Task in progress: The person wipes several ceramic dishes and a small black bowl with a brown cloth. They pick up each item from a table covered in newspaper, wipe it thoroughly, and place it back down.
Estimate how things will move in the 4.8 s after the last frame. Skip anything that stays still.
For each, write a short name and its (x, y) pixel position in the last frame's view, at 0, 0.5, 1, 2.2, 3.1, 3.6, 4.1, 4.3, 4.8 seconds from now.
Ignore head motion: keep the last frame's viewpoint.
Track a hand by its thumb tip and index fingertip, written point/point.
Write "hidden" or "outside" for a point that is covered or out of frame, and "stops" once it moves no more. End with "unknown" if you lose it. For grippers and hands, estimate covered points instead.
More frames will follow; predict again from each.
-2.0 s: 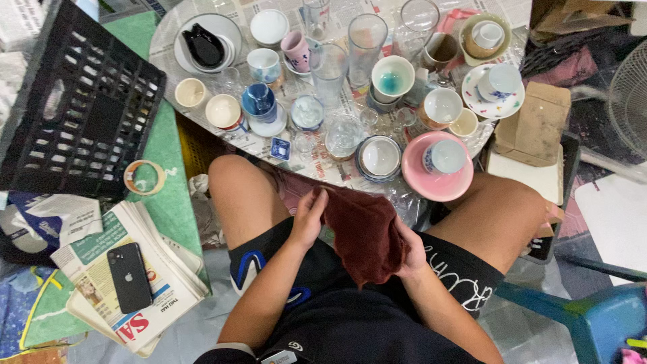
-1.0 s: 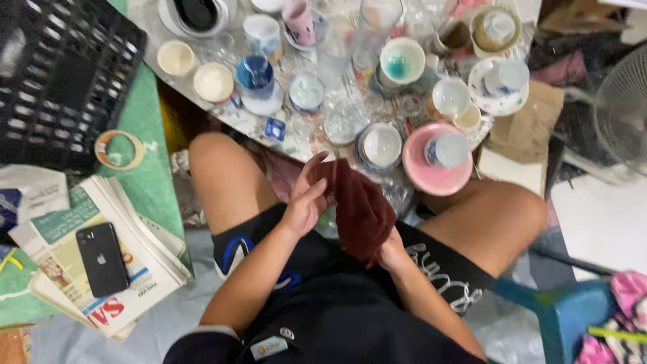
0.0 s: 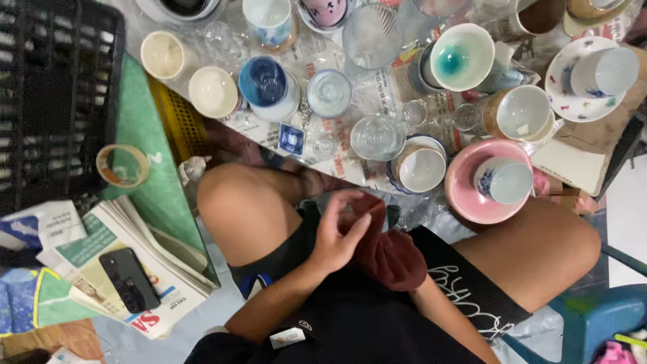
brown cloth: (387, 251) (382, 267) (353, 286) (337, 263) (333, 266) (336, 260) (338, 260) (336, 258) (330, 258)
black cat-shaped dish with small white bowl: (182, 5) (182, 5) (182, 5) outside outside outside stops
left hand: (366, 217)/(359, 196) (368, 217)/(368, 202) (272, 139)/(270, 125) (261, 15)/outside (334, 14)/outside outside (250, 6)/outside outside outside
right hand: (383, 248)/(380, 235) (376, 261)/(372, 245) (337, 279)/(328, 259) (322, 254)/(314, 241) (323, 256)/(315, 243) stops

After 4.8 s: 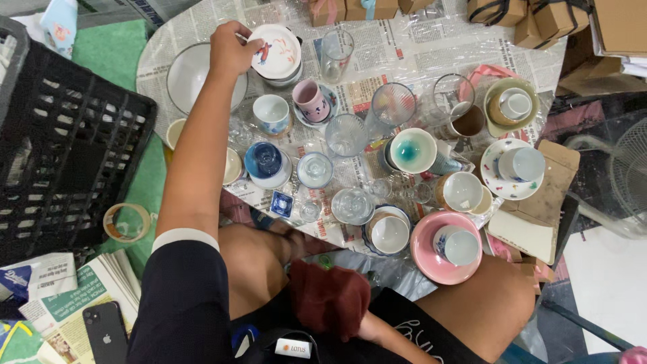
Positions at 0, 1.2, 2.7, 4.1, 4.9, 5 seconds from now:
brown cloth: (330, 297) (336, 277) (307, 266) (416, 298) (331, 292) (323, 312)
large white bowl with dark rim: (200, 79) (200, 79) (214, 63) (345, 285) (346, 306) (342, 299)
left hand: (261, 42)/(249, 38) (300, 239)/(300, 219) (189, 66)/(190, 72) (307, 262)/(325, 248) (307, 285)/(320, 256) (300, 280)/(317, 256)
right hand: (323, 298)/(312, 288) (326, 296)/(332, 284) (329, 249)/(315, 242) (424, 308)/(436, 281) (324, 297)/(336, 270) (316, 317)/(312, 295)

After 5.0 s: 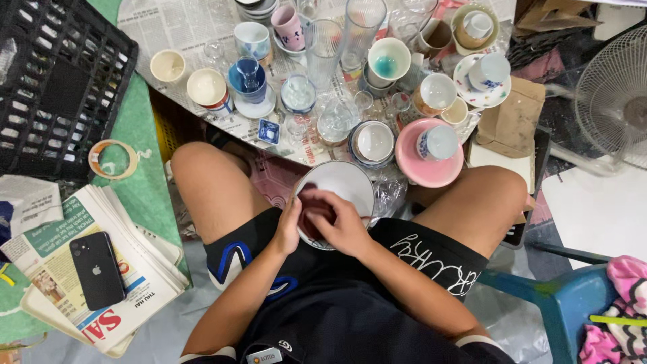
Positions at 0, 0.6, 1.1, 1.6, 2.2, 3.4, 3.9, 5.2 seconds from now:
brown cloth: (316, 210) (351, 192) (337, 220) (344, 183) (340, 235) (312, 219) (303, 202) (306, 216)
large white bowl with dark rim: (334, 203) (331, 221) (326, 202) (326, 215) (325, 204) (319, 268) (321, 250) (231, 232)
left hand: (294, 201)/(308, 184) (307, 207)/(318, 187) (282, 197)/(308, 191) (294, 203)/(311, 186) (279, 198)/(308, 191) (315, 222)/(316, 206) (307, 209)/(305, 200) (265, 201)/(291, 196)
right hand: (311, 216)/(306, 196) (340, 208)/(326, 188) (313, 245)/(304, 226) (333, 194)/(323, 175) (339, 245)/(332, 231) (329, 261)/(312, 214) (326, 224)/(303, 197) (299, 277)/(285, 252)

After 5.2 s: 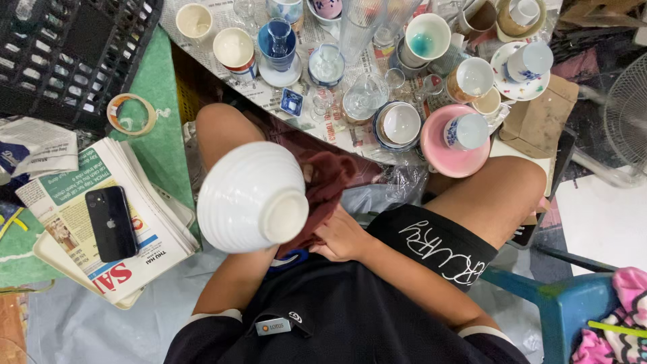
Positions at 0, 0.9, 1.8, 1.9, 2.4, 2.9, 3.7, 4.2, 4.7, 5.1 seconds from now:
brown cloth: (323, 192) (295, 210) (327, 211) (334, 211) (372, 185) (391, 160) (411, 183) (318, 187) (334, 185) (317, 208)
large white bowl with dark rim: (253, 197) (295, 212) (272, 192) (282, 197) (324, 197) (349, 186) (323, 199) (323, 182) (325, 185) (326, 189)
left hand: (286, 171)/(312, 168) (293, 173)/(321, 175) (279, 174)/(304, 175) (289, 178)/(306, 171) (303, 165)/(302, 160) (297, 186)/(318, 160) (307, 161)/(345, 159) (300, 174)/(319, 161) (307, 164)/(333, 156) (292, 174)/(316, 179)
right hand: (311, 252)/(299, 226) (294, 298)/(280, 267) (327, 248)/(325, 209) (325, 253)/(322, 213) (340, 244)/(354, 189) (381, 187)/(383, 180) (422, 203)/(435, 178) (333, 225)/(322, 193) (336, 190)/(338, 163) (321, 227)/(322, 201)

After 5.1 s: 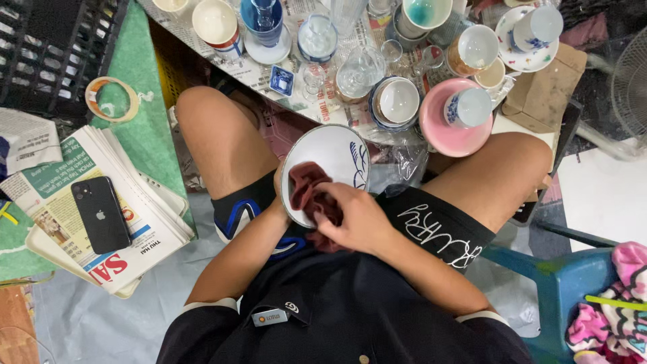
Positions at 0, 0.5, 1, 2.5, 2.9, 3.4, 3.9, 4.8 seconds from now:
brown cloth: (313, 197) (321, 180) (322, 201) (334, 193) (326, 191) (330, 200) (325, 178) (378, 187)
large white bowl with dark rim: (325, 175) (333, 179) (336, 175) (337, 189) (345, 197) (337, 181) (344, 180) (306, 186)
left hand: (288, 160)/(314, 165) (301, 154)/(322, 146) (302, 158)/(320, 150) (314, 156)/(345, 160) (324, 163)/(340, 168) (314, 159)/(335, 157) (314, 157)/(328, 151) (299, 159)/(327, 154)
right hand: (318, 217)/(318, 190) (338, 169)/(338, 156) (318, 192)/(320, 164) (350, 211)/(337, 193) (332, 203)/(325, 187) (350, 224)/(338, 202) (320, 197)/(322, 169) (379, 216)/(386, 176)

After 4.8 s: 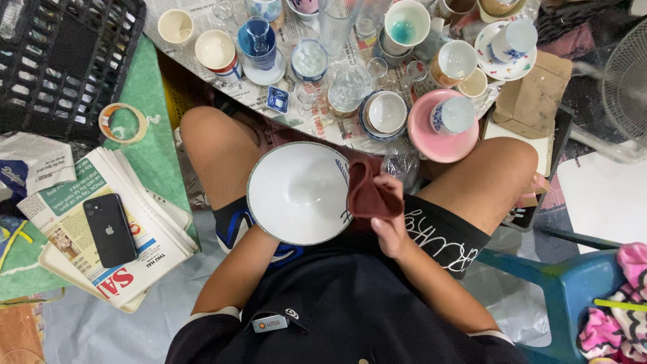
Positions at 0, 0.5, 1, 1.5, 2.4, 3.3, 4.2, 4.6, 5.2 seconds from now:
brown cloth: (370, 192) (369, 195) (343, 206) (388, 168) (380, 200) (357, 201) (382, 188) (369, 189) (379, 178)
large white bowl with dark rim: (300, 193) (317, 217) (316, 229) (334, 202) (327, 203) (321, 196) (341, 188) (326, 187) (319, 171)
left hand: (293, 168)/(320, 163) (306, 189)/(334, 184) (317, 190)/(328, 187) (300, 171)/(324, 161) (317, 181)/(321, 163) (332, 191)/(333, 162) (330, 182)/(321, 156) (335, 190)/(336, 167) (314, 176)/(321, 171)
right hand: (372, 220)/(377, 181) (349, 224)/(354, 177) (350, 230)/(333, 196) (367, 184)/(382, 155) (358, 199)/(366, 185) (355, 208)/(336, 201) (378, 192)/(370, 175) (352, 198)/(358, 181) (347, 195)/(347, 178)

